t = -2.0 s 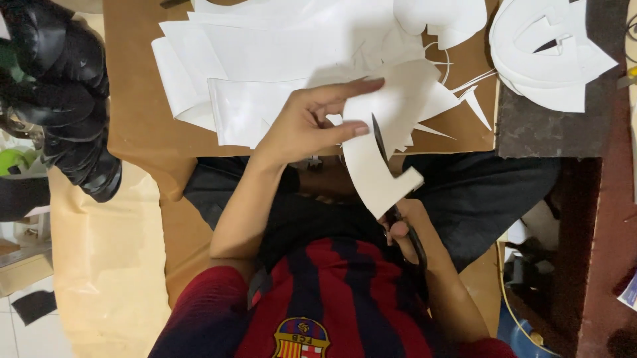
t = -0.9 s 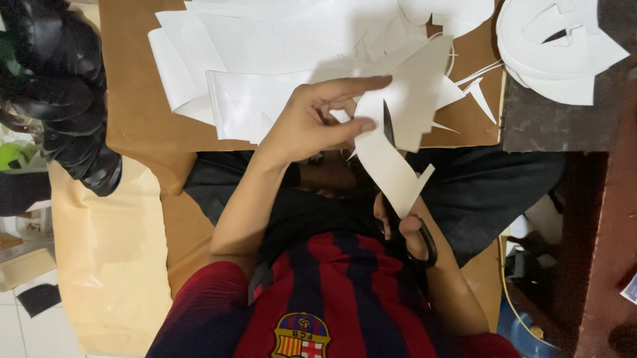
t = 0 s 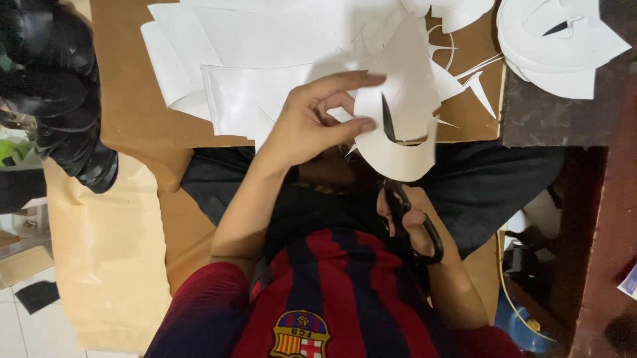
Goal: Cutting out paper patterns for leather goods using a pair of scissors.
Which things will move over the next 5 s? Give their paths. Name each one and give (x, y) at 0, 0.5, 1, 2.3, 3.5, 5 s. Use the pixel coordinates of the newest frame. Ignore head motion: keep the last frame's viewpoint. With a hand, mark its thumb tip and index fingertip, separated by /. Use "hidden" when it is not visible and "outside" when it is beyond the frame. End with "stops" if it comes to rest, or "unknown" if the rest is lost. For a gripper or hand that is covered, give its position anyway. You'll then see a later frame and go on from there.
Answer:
black scissors: (396, 181) (394, 179) (395, 179) (396, 174) (395, 159) (388, 148)
U-shaped white pattern piece: (376, 141) (375, 140) (375, 132) (375, 128) (381, 132) (386, 141)
left hand: (376, 123)/(377, 76) (372, 132)/(376, 81) (368, 134)/(373, 69) (374, 130)/(372, 77) (376, 113)/(370, 71) (369, 99)/(367, 88)
right hand: (422, 218)/(383, 214) (417, 216)/(383, 207) (429, 213)/(380, 212) (420, 214)/(376, 193) (393, 176)/(369, 195) (405, 176)/(373, 176)

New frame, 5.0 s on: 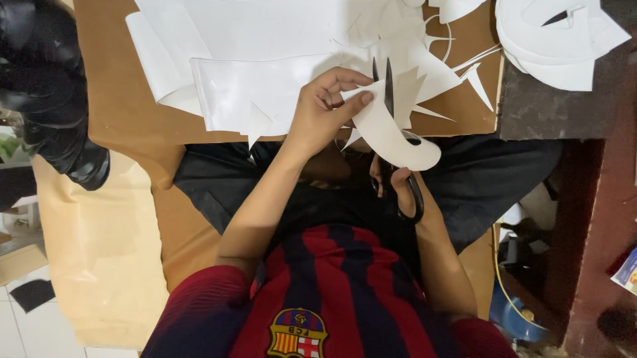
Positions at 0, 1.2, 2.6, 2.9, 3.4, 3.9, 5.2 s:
black scissors: (388, 144) (392, 165) (392, 157) (392, 157) (394, 164) (407, 151) (385, 91)
U-shaped white pattern piece: (386, 137) (384, 148) (407, 126) (409, 125) (383, 152) (375, 142) (359, 43)
rounded white paper offcut: hidden hidden hidden hidden (422, 104) (414, 107) outside
left hand: (369, 94)/(367, 82) (361, 116)/(377, 87) (386, 114)/(386, 64) (388, 118)/(386, 66) (366, 123)/(395, 86) (358, 111)/(387, 88) (344, 23)/outside
right hand: (405, 173)/(373, 172) (419, 196)/(377, 172) (403, 192)/(381, 191) (386, 189)/(379, 190) (417, 203)/(382, 195) (420, 190)/(404, 173) (390, 114)/(406, 85)

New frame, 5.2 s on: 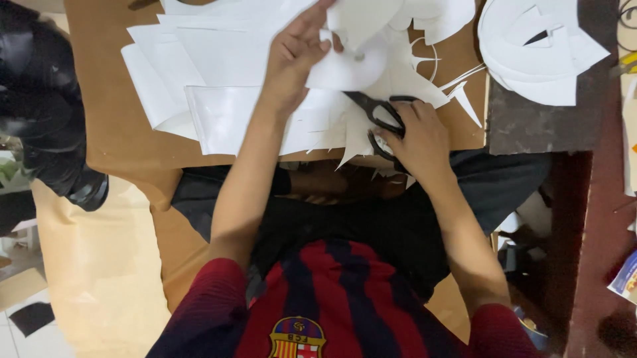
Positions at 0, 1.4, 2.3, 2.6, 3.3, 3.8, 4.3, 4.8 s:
black scissors: (372, 109) (386, 95) (386, 95) (386, 95) (389, 90) (485, 104) (456, 104) (499, 92)
U-shaped white pattern piece: (343, 68) (364, 33) (421, 3) (582, 35) (518, 71) stops
rounded white paper offcut: (363, 18) (453, 2) stops
white sheet with traced outline: hidden hidden hidden hidden (337, 63) (359, 45) (332, 29) (339, 87)
left hand: (329, 49)/(326, 2) (292, 9)/(322, 16) (322, 60)/(325, 34) (344, 62)/(341, 39) (349, 84)/(328, 61) (345, 84)/(356, 56) (290, 32)/(302, 31) (276, 35)/(295, 65)
right hand: (378, 130)/(392, 103) (422, 43)/(417, 34) (440, 17)/(444, 19) (533, 44)/(536, 54) (393, 120)/(407, 104) (438, 128)/(464, 118) (411, 126)/(438, 119) (410, 113)/(439, 109)

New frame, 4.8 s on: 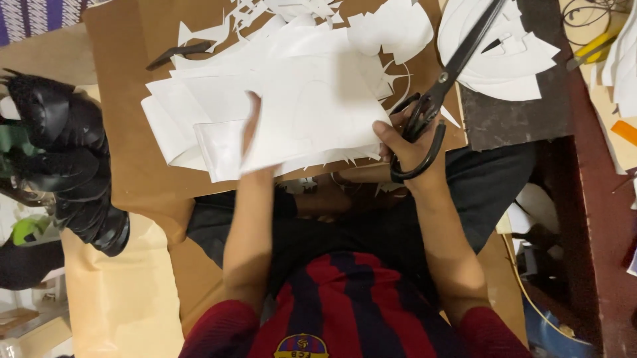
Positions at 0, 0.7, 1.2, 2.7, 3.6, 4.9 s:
black scissors: (438, 92) (352, 163) (355, 162) (367, 149) (366, 158) (366, 167)
white sheet with traced outline: (317, 111) (286, 97) (296, 100) (319, 110) (316, 115) (321, 128)
left hand: (256, 76)/(280, 99) (337, 115)/(315, 101) (347, 127)/(324, 113) (355, 154)/(342, 132) (334, 148)/(316, 123) (309, 155)/(314, 122)
right hand: (380, 125)/(407, 118) (354, 191)/(353, 184) (364, 200)/(355, 176) (373, 174)/(363, 156) (368, 185)/(367, 192) (376, 198)/(376, 201)

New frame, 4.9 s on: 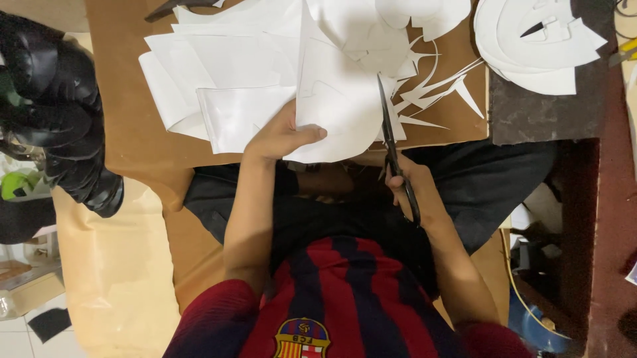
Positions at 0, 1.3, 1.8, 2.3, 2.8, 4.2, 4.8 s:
black scissors: (391, 149) (380, 157) (381, 159) (382, 159) (383, 161) (382, 152) (381, 153)
white sheet with traced outline: (336, 99) (329, 117) (332, 157) (332, 158) (333, 160) (327, 68) (329, 71)
left hand: (321, 128)/(330, 91) (337, 95)/(339, 85) (355, 125)/(367, 115) (354, 121)/(369, 116) (345, 111)/(362, 121) (363, 107)/(345, 80) (363, 113)/(341, 81)
right hand: (392, 182)/(387, 183) (385, 201)/(387, 199) (379, 181)/(366, 163) (376, 176)/(372, 168) (382, 185)/(379, 182) (383, 190)/(365, 172) (379, 181)/(366, 183)

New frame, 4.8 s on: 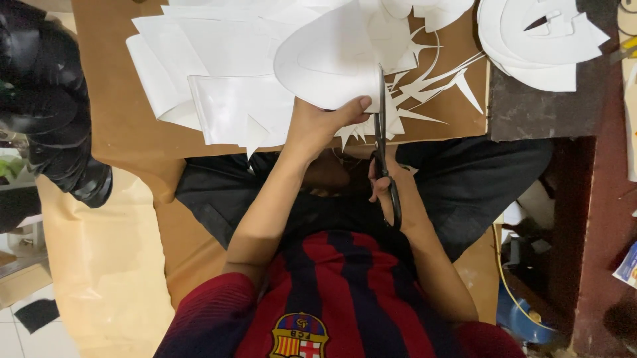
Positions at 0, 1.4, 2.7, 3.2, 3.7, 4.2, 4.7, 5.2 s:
black scissors: (382, 147) (389, 143) (396, 141) (404, 127) (402, 129) (406, 121) (453, 97) (477, 101)
white sheet with traced outline: (330, 60) (340, 56) (358, 81) (366, 93) (365, 93) (367, 100) (372, 139) (392, 89)
left hand: (365, 106)/(342, 71) (370, 105)/(356, 83) (365, 112)/(347, 83) (370, 126)/(357, 100) (372, 127)/(361, 104) (375, 134)/(360, 110) (350, 158)/(355, 126) (349, 109)/(348, 92)
right hand: (379, 177)/(365, 178) (377, 162)/(380, 186) (386, 163)/(383, 182) (398, 155)/(381, 149) (396, 150)/(387, 172) (401, 138)/(392, 166) (404, 117)/(423, 124) (415, 126)/(434, 119)

